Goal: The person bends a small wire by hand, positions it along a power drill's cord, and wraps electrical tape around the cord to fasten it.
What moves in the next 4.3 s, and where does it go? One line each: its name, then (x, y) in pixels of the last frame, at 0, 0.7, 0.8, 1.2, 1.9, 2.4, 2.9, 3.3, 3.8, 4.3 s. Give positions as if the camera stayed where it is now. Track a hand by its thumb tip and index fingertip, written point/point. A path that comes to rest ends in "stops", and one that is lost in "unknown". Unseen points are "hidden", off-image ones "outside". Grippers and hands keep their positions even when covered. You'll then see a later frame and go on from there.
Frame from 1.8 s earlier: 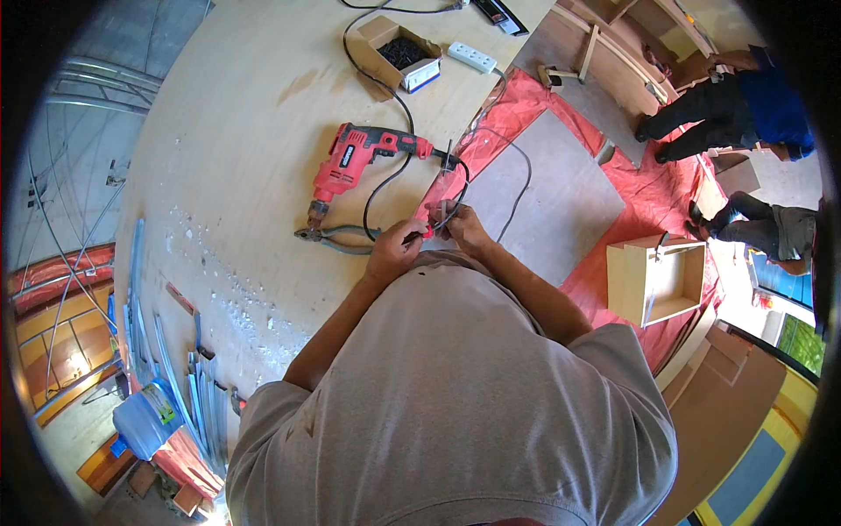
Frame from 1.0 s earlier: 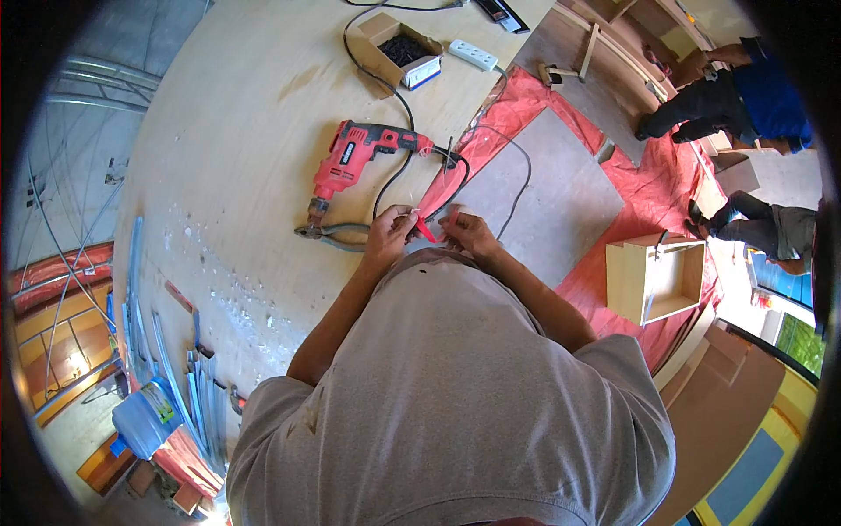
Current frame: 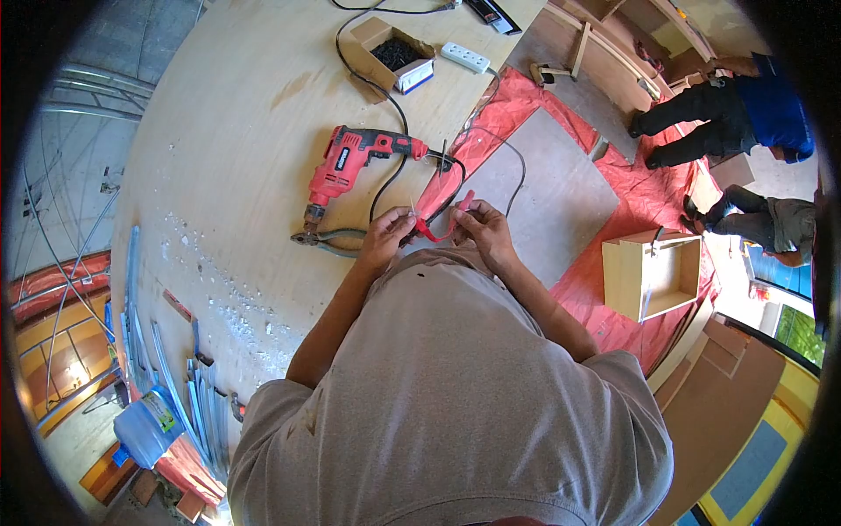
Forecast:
red electrical tape strip: (439, 237) (419, 217) (419, 217) (412, 218) (421, 232) (419, 238) (420, 244) (419, 233) (419, 227) (411, 221)
right hand: (459, 211)/(456, 214) (423, 202)/(417, 206) (421, 201)/(414, 208) (414, 204)/(407, 203) (426, 219)/(418, 220) (452, 248)/(446, 233) (462, 197)/(454, 205) (425, 249)/(426, 244) (422, 232)/(411, 219) (424, 228)/(405, 204)

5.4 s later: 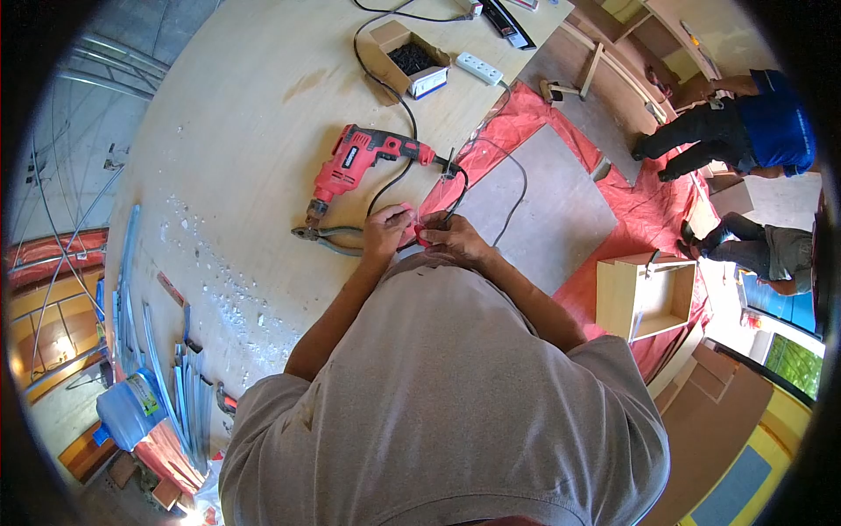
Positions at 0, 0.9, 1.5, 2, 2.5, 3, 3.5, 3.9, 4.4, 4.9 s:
left hand: (411, 213)/(409, 211) (405, 216)/(406, 218) (400, 210)/(400, 209) (401, 214)/(399, 213) (406, 212)/(399, 207) (410, 221)/(405, 216) (407, 228)/(406, 223) (407, 230)/(404, 225) (406, 227)/(407, 227) (412, 239)/(412, 233)

